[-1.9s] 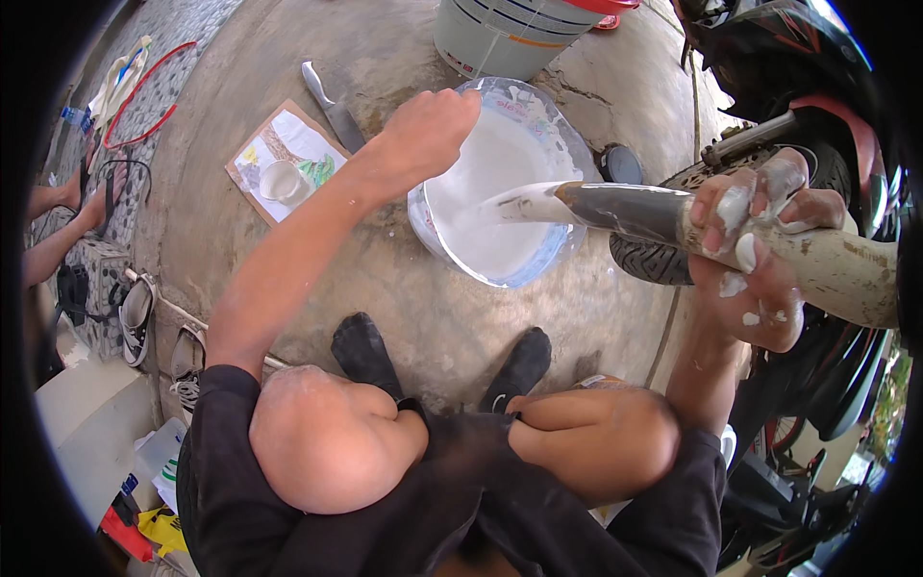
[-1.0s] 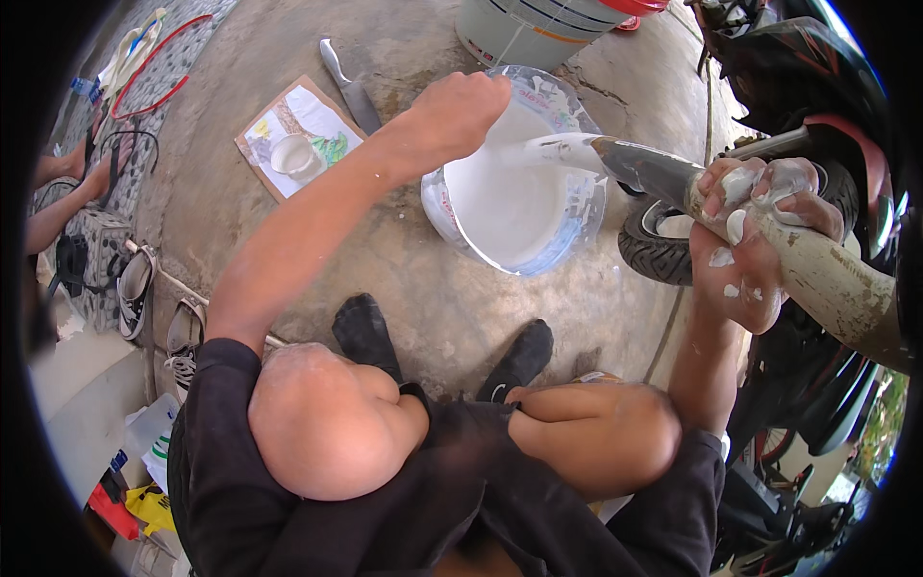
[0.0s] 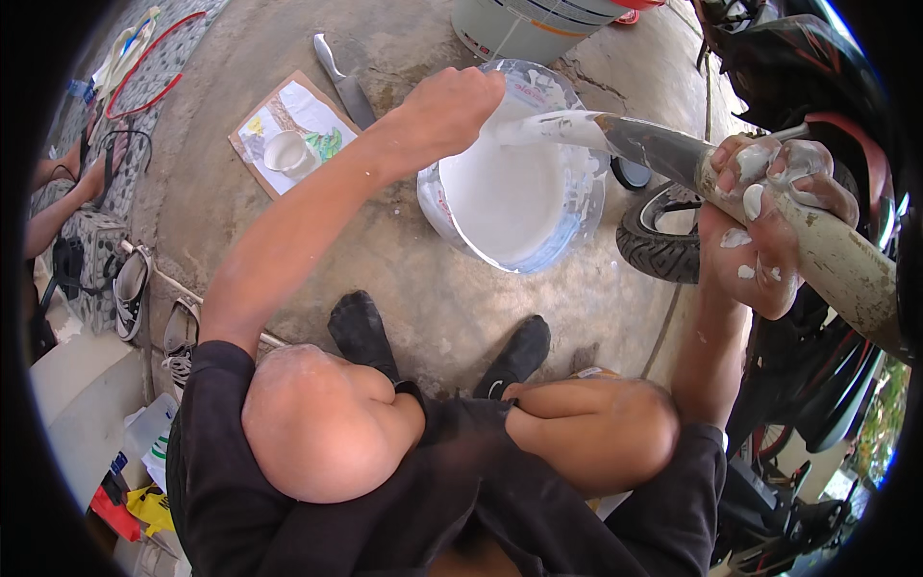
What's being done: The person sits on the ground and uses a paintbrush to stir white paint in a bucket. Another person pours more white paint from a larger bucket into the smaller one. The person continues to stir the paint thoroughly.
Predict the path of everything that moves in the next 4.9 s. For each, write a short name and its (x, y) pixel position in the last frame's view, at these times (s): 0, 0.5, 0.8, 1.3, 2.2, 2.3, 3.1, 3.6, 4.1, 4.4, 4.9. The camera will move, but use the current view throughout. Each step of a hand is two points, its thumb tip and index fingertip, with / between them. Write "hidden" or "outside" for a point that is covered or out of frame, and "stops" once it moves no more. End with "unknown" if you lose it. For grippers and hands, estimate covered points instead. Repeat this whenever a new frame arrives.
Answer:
long paint-stained stirring pole: (688, 160) (684, 178) (702, 197) (713, 214) (721, 223) (722, 223) (730, 223) (735, 229) (726, 226) (731, 231) (735, 234)
blue-handled paintbrush: hidden hidden (483, 143) (486, 127) (484, 102) (485, 103) (465, 118) (474, 122) (460, 121) (461, 123) (471, 121)
left hand: (461, 108)/(472, 97) (465, 108)/(476, 98) (472, 128)/(481, 118) (479, 104)/(487, 94) (470, 69)/(479, 40) (469, 72)/(473, 46) (449, 97)/(446, 78) stops
right hand: (754, 210)/(815, 176) (753, 210)/(794, 174) (760, 222)/(803, 198) (767, 229)/(802, 196) (762, 225)/(799, 200) (761, 225)/(797, 200) (764, 228)/(803, 216) (764, 239)/(798, 223) (772, 248)/(796, 219) (772, 248)/(801, 226) (780, 257)/(796, 227)

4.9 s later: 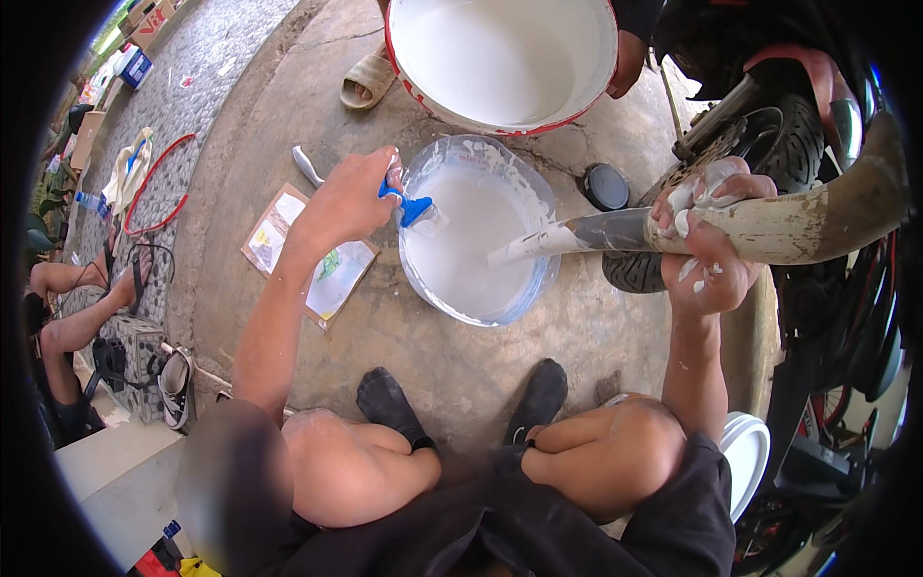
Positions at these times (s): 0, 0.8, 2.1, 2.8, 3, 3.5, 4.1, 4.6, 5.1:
long paint-stained stirring pole: (640, 229) (640, 232) (630, 234) (632, 231) (632, 232) (633, 233) (630, 234) (632, 233) (673, 245)
blue-handled paintbrush: (411, 208) (423, 190) (402, 180) (405, 175) (403, 178) (405, 188) (444, 234) (450, 242) (398, 185)
left hand: (385, 196)/(381, 180) (396, 182)/(378, 169) (364, 174)/(347, 171) (367, 169)/(346, 166) (365, 172)/(347, 167) (372, 182)/(356, 171) (425, 224)/(428, 214) (428, 231)/(420, 219) (366, 184)/(348, 181)
right hand: (697, 231)/(712, 189) (708, 235)/(728, 202) (685, 221)/(691, 224) (685, 218)/(687, 224) (690, 218)/(689, 225) (695, 221)/(689, 224) (696, 228)/(703, 204) (707, 234)/(725, 183) (764, 265)/(782, 204)

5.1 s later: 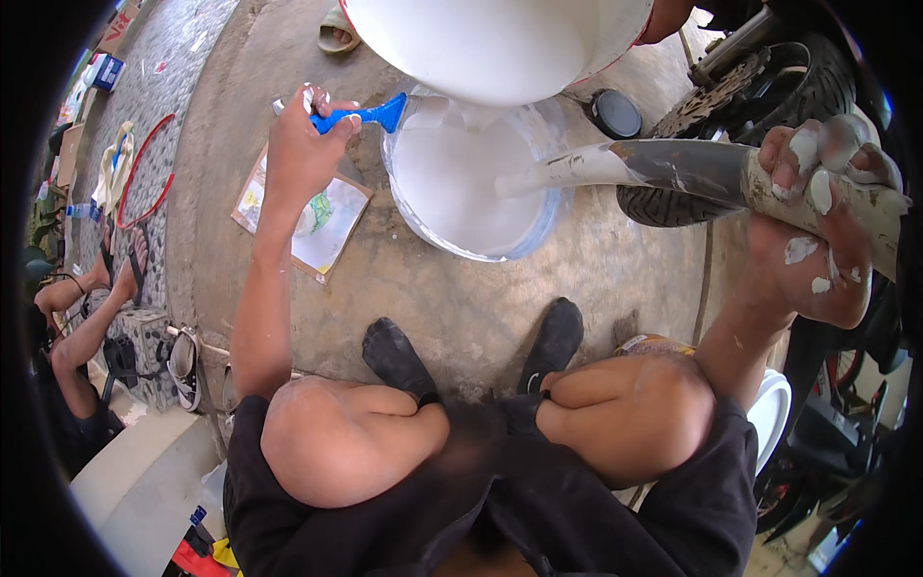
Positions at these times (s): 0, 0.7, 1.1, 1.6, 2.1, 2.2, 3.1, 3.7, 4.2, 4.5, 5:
long paint-stained stirring pole: (721, 172) (714, 168) (711, 166) (707, 163) (702, 161) (701, 159) (658, 134) (613, 95) (575, 78) (616, 119) (601, 116)
blue-handled paintbrush: (387, 114) (398, 102) (419, 104) (423, 73) (425, 63) (425, 60) (420, 166) (428, 139) (422, 140) (426, 144) (418, 177)
left hand: (351, 118)/(329, 116) (354, 110)/(325, 113) (373, 108)/(343, 105) (375, 80)/(339, 81) (374, 69)/(337, 69) (374, 69)/(336, 70) (402, 168)/(388, 152) (409, 147)/(404, 124) (398, 141)/(404, 121) (407, 140)/(410, 124) (395, 162)/(401, 141)
right hand: (828, 211)/(846, 142) (820, 205)/(837, 136) (816, 200)/(836, 132) (813, 197)/(832, 127) (811, 182)/(823, 113) (812, 180)/(821, 110) (736, 147)/(761, 93) (705, 92)/(737, 41) (703, 97)/(720, 29) (739, 109)/(741, 25) (728, 88)/(744, 44)

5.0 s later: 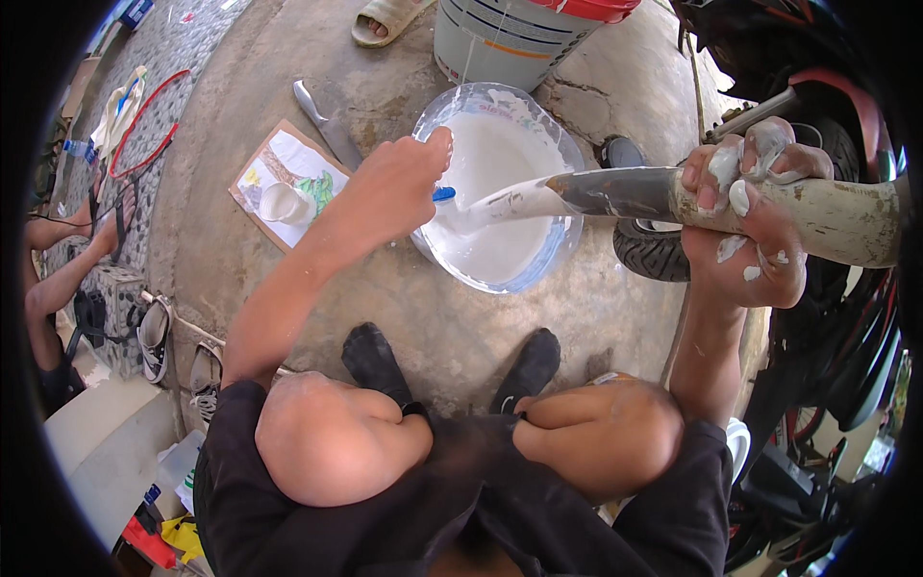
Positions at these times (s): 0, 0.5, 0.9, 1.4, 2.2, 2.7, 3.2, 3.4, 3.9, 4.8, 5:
long paint-stained stirring pole: (656, 193) (636, 162) (662, 183) (644, 197) (611, 169) (601, 184) (594, 183) (629, 215) (619, 208) (600, 171) (627, 210)
blue-handled paintbrush: (444, 193) (444, 152) hidden hidden hidden hidden hidden hidden hidden hidden (451, 145)
left hand: (424, 174)/(435, 155) (424, 148)/(432, 131) (436, 152)/(449, 128) (446, 142)/(453, 127) (444, 140)/(453, 125) (448, 145)/(455, 122) (438, 137)/(445, 117) (431, 137)/(440, 120) stops
right hand: (764, 198)/(786, 164) (734, 184)/(771, 141) (767, 174)/(796, 139) (763, 195)/(800, 137) (740, 197)/(770, 132) (720, 206)/(761, 144) (700, 215)/(754, 159) (749, 229)/(788, 160) (734, 217)/(771, 170) (683, 184)/(724, 148) (735, 192)/(736, 183)

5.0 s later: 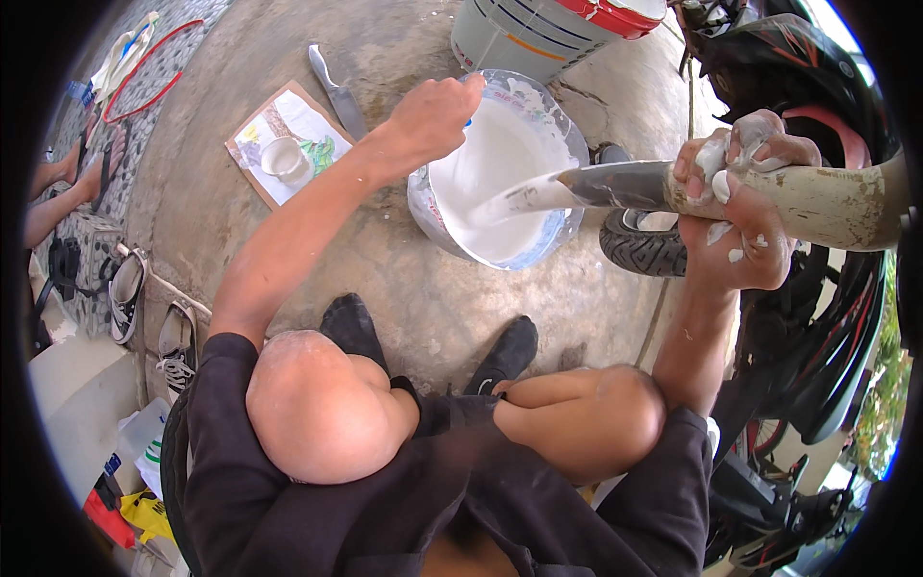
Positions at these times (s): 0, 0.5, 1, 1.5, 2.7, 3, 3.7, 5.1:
long paint-stained stirring pole: (652, 185) (644, 177) (644, 179) (672, 156) (681, 183) (663, 175) (670, 183) (634, 156)
left hand: (448, 113)/(462, 97) (452, 111)/(465, 98) (450, 110)/(463, 96) (458, 129)/(470, 116) (452, 111)/(460, 94) (452, 102)/(458, 87) (452, 102)/(466, 91) (456, 102)/(461, 84)
right hand: (737, 179)/(739, 172) (732, 195)/(761, 150) (726, 194)/(764, 153) (742, 168)/(759, 178) (741, 185)/(752, 163) (740, 198)/(767, 146) (729, 179)/(761, 147) (733, 183)/(773, 142)

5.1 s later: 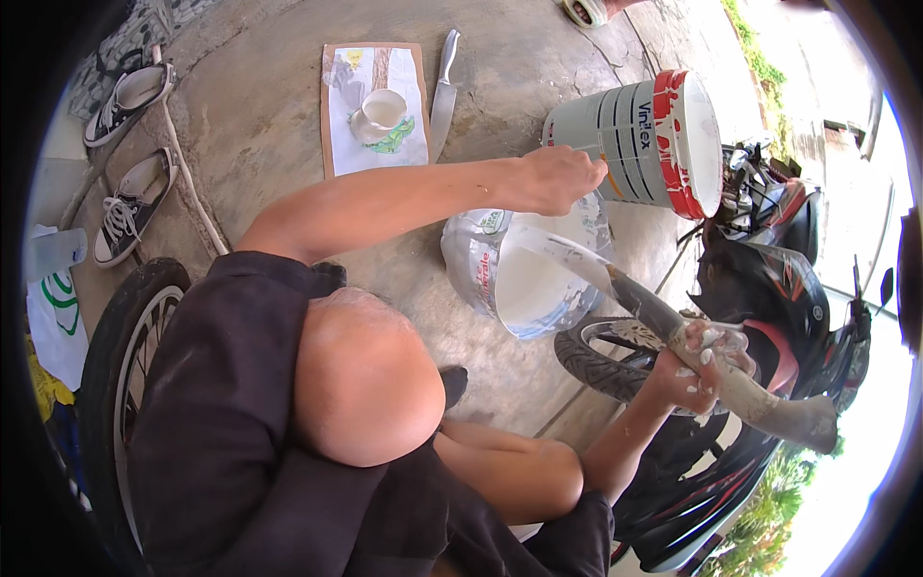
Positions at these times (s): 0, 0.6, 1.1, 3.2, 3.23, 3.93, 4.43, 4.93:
long paint-stained stirring pole: (660, 317) (661, 340) (680, 344) (682, 319) (680, 319) (680, 329) (678, 329) (682, 317)
left hand: (559, 192)/(573, 183) (552, 191)/(566, 183) (543, 177)/(552, 167) (539, 184)/(549, 172) stops
right hand: (709, 363)/(741, 352) (717, 378)/(745, 365) (723, 374)/(744, 362) (716, 341)/(722, 339) (715, 342)/(724, 339) (710, 344)/(741, 333) (716, 347)/(734, 332) (712, 333)/(735, 324)

